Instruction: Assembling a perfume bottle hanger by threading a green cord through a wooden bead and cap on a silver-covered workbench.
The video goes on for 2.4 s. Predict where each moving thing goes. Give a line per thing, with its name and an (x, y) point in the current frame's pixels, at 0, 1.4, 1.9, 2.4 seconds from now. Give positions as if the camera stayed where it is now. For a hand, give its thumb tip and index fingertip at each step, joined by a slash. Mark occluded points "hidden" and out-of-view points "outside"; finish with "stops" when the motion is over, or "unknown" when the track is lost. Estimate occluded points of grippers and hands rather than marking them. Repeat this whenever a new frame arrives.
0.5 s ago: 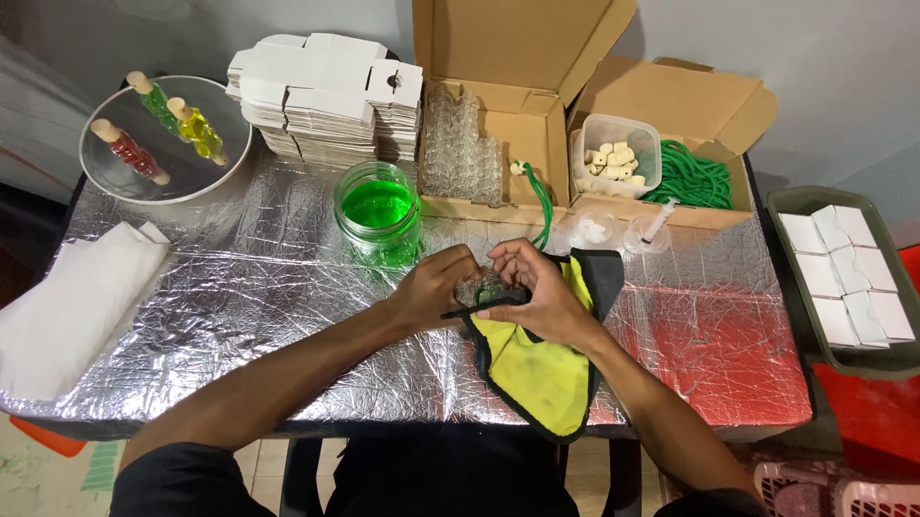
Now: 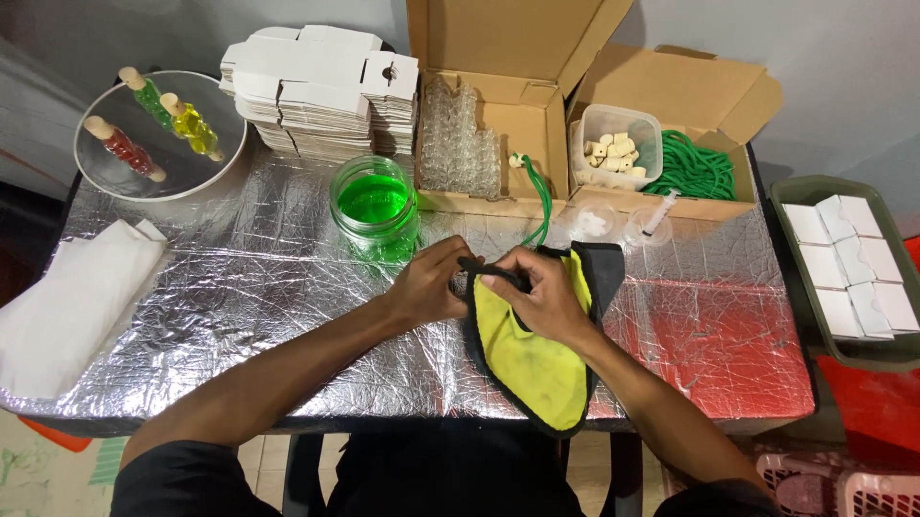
small clear glass bottle: hidden (490, 264) (482, 284) hidden
left hand: (490, 287)/(468, 277) (498, 284)/(493, 240) (499, 308)/(492, 267) (494, 314)/(491, 265)
right hand: (485, 281)/(491, 278) (551, 265)/(539, 259) (498, 283)/(510, 266) (497, 293)/(509, 272)

